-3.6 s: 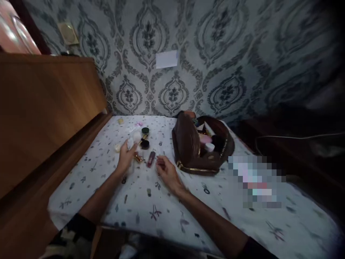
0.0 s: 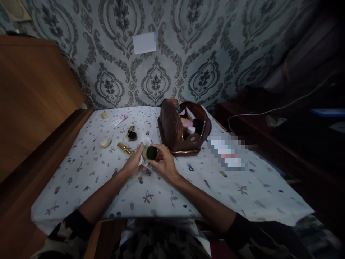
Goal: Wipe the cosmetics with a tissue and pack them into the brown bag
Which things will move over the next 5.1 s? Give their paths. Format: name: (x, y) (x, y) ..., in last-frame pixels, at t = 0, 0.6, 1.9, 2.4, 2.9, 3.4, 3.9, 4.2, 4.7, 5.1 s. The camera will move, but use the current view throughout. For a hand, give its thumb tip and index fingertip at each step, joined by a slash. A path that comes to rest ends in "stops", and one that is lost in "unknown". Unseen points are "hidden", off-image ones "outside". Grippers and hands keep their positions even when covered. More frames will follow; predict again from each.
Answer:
white tissue: (143, 157) (142, 150) (136, 150) (143, 154) (145, 154) (148, 153) (149, 155) (149, 154) (146, 154) (120, 138)
green jar with dark green lid: (150, 153) (148, 152) (148, 157) (201, 95) (183, 105) (181, 107) (186, 106) stops
left hand: (143, 142)/(150, 152) (142, 142)/(144, 156) (142, 144)/(142, 151) (146, 148)/(142, 151) unknown
right hand: (145, 158)/(148, 146) (146, 159)/(149, 147) (149, 163)/(151, 151) (202, 97)/(205, 88) (188, 110)/(185, 103) (186, 111)/(179, 104) (191, 111)/(181, 103) (197, 105)/(189, 100) (193, 107)/(186, 106) (162, 143)/(157, 145)

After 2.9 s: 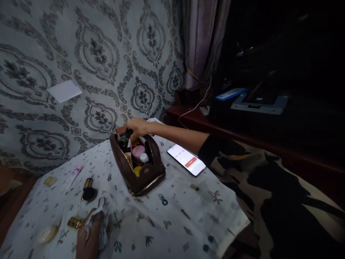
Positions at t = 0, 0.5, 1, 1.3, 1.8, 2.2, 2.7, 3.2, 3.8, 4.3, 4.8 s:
white tissue: (103, 221) (105, 218) (106, 221) (103, 222) (98, 226) (52, 227) hidden hidden (108, 203) (92, 215) (98, 219)
small jar with black lid: (90, 194) (90, 194) (90, 194) (90, 194) (90, 194) (90, 194) hidden hidden (116, 209) (103, 226) (111, 210)
right hand: (132, 139)/(128, 133) (132, 140)/(124, 135) (136, 139)/(123, 134) (135, 133)/(126, 131) (130, 139)/(125, 139) (97, 215)/(96, 217) (104, 222)/(102, 227) (106, 227)/(100, 233) (106, 220)/(104, 208) (96, 248)/(99, 223) (98, 231)/(100, 208)

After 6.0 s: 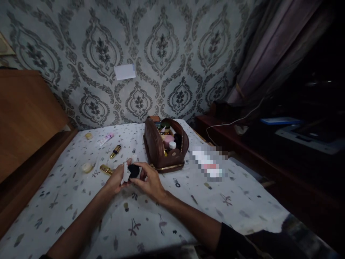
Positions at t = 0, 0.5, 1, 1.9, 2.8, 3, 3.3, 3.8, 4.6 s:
white tissue: hidden (131, 176) (133, 178) hidden (101, 158) (127, 166) (126, 173) (134, 170) (123, 176)
small jar with black lid: (134, 171) (171, 131) (169, 132) stops
small cream-yellow jar: (87, 168) (87, 168) (87, 168) (87, 168) (122, 170) (129, 170) (131, 176) (134, 169) (127, 172)
right hand: (130, 180)/(131, 165) (167, 135)/(171, 127) (167, 135)/(169, 132) (141, 171)/(139, 174) (128, 176)/(126, 171) (130, 178)/(129, 166) (127, 184)/(127, 172) (135, 165)/(133, 173) (128, 176)/(126, 169)

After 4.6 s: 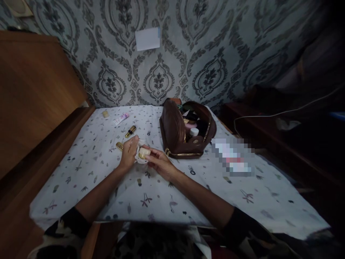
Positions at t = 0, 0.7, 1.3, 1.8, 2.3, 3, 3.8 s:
white tissue: (140, 155) (150, 157) (146, 155) (149, 157) (152, 159) (152, 162) (116, 128)
small cream-yellow jar: (143, 153) (153, 150) (152, 148) (188, 136) (190, 93) (183, 102) (183, 103)
left hand: (139, 136)/(141, 146) (152, 151)/(151, 141) (148, 147)/(146, 142) (149, 147)/(148, 146) (155, 153)/(154, 156) (156, 156)/(155, 159) (111, 119)/(114, 122)
right hand: (144, 156)/(142, 149) (156, 146)/(150, 151) (149, 154)/(150, 145) (181, 145)/(183, 130) (185, 98)/(188, 92) (182, 100)/(181, 101) (143, 153)/(151, 165)

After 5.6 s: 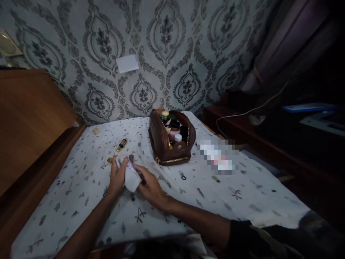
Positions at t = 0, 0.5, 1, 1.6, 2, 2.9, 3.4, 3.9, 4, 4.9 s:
white tissue: (132, 180) (133, 184) (151, 195) (159, 196) (161, 204) (158, 203) (157, 204) (132, 181) (120, 168) hidden
pink and white tube: (131, 167) (138, 170) (165, 177) (167, 182) (171, 178) (172, 133) stops
left hand: (126, 157)/(123, 155) (129, 157)/(132, 162) (157, 162)/(155, 174) (164, 161)/(166, 173) (164, 168)/(168, 176) (162, 171)/(167, 184) (161, 171)/(166, 184) (137, 159)/(137, 169) (118, 148)/(121, 155) (125, 143)/(125, 138)
right hand: (136, 182)/(130, 165) (144, 174)/(143, 167) (177, 169)/(168, 164) (165, 177)/(160, 173) (175, 163)/(170, 160) (171, 126)/(168, 124) (177, 126)/(172, 123) (154, 164)/(148, 164) (144, 172)/(140, 172) (136, 170)/(136, 169)

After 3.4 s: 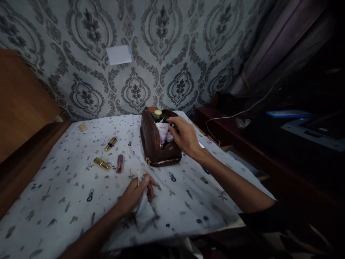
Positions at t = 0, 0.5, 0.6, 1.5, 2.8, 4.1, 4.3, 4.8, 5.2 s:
white tissue: (144, 209) (119, 183) (107, 169) hidden (116, 152) (125, 165) (122, 166) (116, 167) (123, 166)
black and gold cosmetic bottle: (111, 144) (111, 144) (111, 144) hidden (124, 160) (130, 168) (130, 168) (124, 164) (127, 159)
left hand: (150, 173)/(156, 186) (125, 160)/(126, 170) (105, 147)/(109, 155) (114, 141)/(114, 136) (120, 151)/(120, 147) (129, 156)/(128, 156) (126, 153)/(123, 159) (121, 149)/(118, 156) (118, 148)/(123, 157)
right hand: (169, 126)/(164, 122) (143, 166)/(137, 166) (132, 174)/(128, 174) (124, 171)/(125, 169) (127, 172)/(127, 171) (125, 176)/(130, 172) (122, 178)/(128, 173) (125, 175)/(127, 172) (125, 171)/(126, 171)

